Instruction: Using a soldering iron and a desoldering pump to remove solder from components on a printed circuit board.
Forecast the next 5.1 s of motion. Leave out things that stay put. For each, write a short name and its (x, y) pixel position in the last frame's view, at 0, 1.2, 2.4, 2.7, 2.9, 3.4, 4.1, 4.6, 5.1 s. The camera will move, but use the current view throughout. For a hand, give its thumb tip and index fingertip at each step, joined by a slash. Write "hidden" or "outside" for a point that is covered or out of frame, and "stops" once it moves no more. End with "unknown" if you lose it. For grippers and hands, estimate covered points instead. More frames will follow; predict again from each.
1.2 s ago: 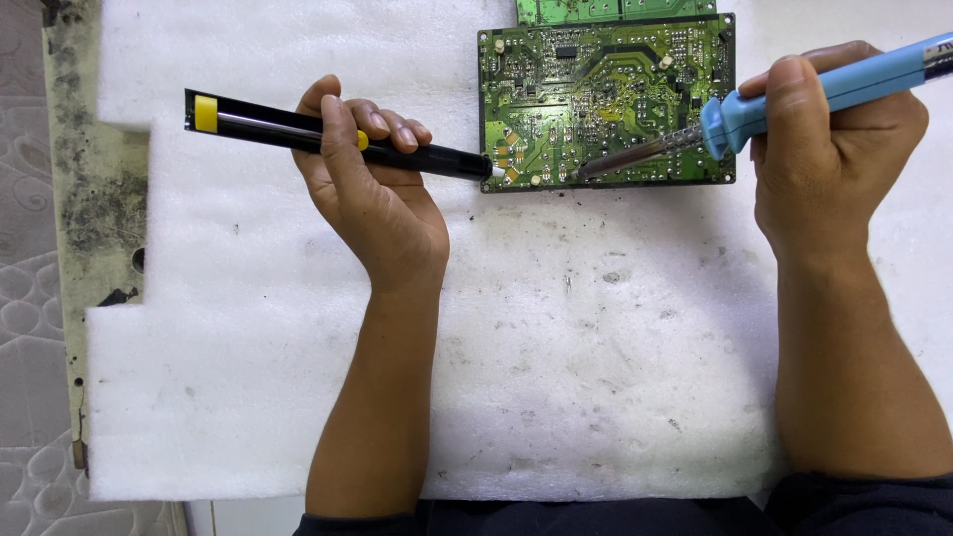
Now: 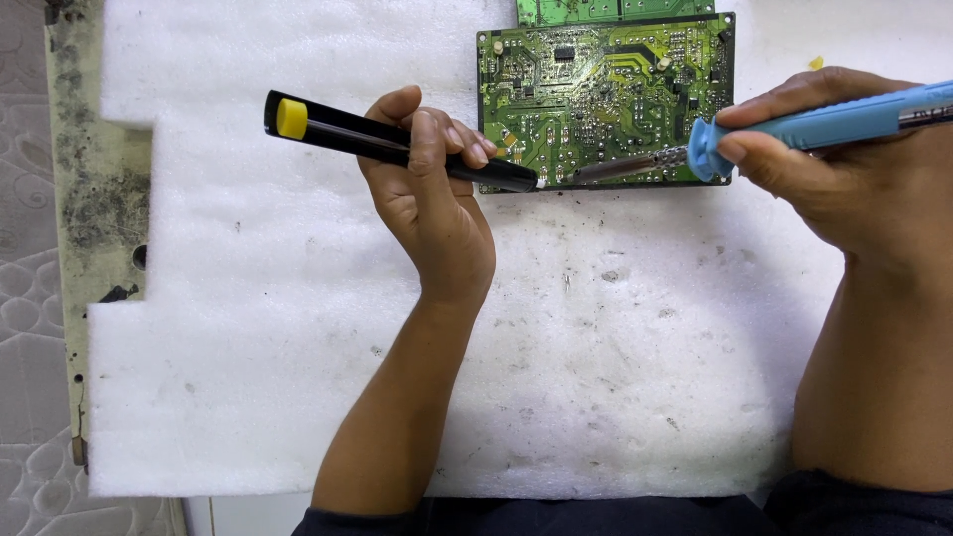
black and yellow desoldering pump: (405, 146) (424, 148) (426, 145) (428, 145) (430, 144) (431, 145) (514, 166) (432, 151) (385, 170)
blue soldering iron: (759, 140) (757, 130) (753, 109) (747, 130) (743, 145) (753, 137) (870, 89) (824, 103) (783, 115)
left hand: (424, 124)/(419, 100) (456, 130)/(447, 106) (460, 126)/(450, 102) (463, 126)/(453, 101) (464, 126)/(454, 101) (468, 125)/(455, 101) (560, 157)/(556, 125) (378, 205)/(485, 153) (359, 123)/(368, 56)
right hand: (716, 135)/(733, 113) (713, 129)/(719, 113) (721, 109)/(742, 89) (711, 134)/(740, 115) (703, 148)/(729, 130) (722, 133)/(743, 120) (884, 70)/(878, 71) (819, 83)/(835, 79) (764, 103)/(775, 102)

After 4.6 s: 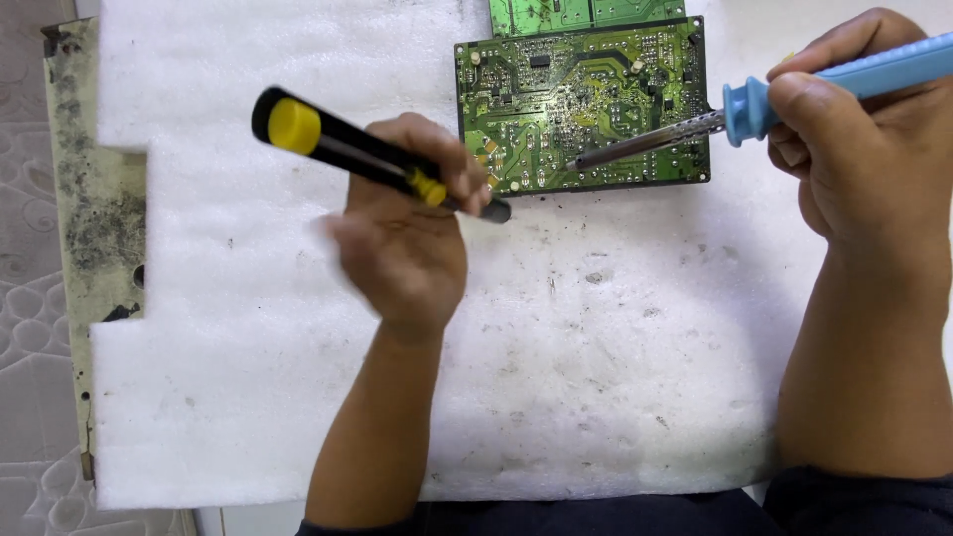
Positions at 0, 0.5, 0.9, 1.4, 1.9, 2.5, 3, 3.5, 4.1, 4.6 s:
black and yellow desoldering pump: (390, 167) (356, 185) (363, 186) (500, 138) (384, 156) (342, 151) (348, 149) (336, 136) (296, 163) (334, 131)
blue soldering iron: (789, 100) (750, 113) (742, 116) (742, 115) (738, 113) (727, 119) (718, 122) stops
left hand: (336, 221)/(445, 166) (325, 142)/(336, 77) (330, 151)/(345, 100) (504, 141)/(493, 140) (359, 124)/(412, 143) (402, 163)/(361, 113) (398, 134)/(377, 113) (348, 109)/(304, 70) (233, 138)/(338, 184) (325, 116)/(334, 122)
right hand: (783, 80)/(798, 76) (731, 102)/(741, 101) (724, 107)/(739, 101) (717, 104)/(730, 99) (712, 103)/(722, 101) (702, 108)/(713, 102) (693, 113)/(706, 107) stops

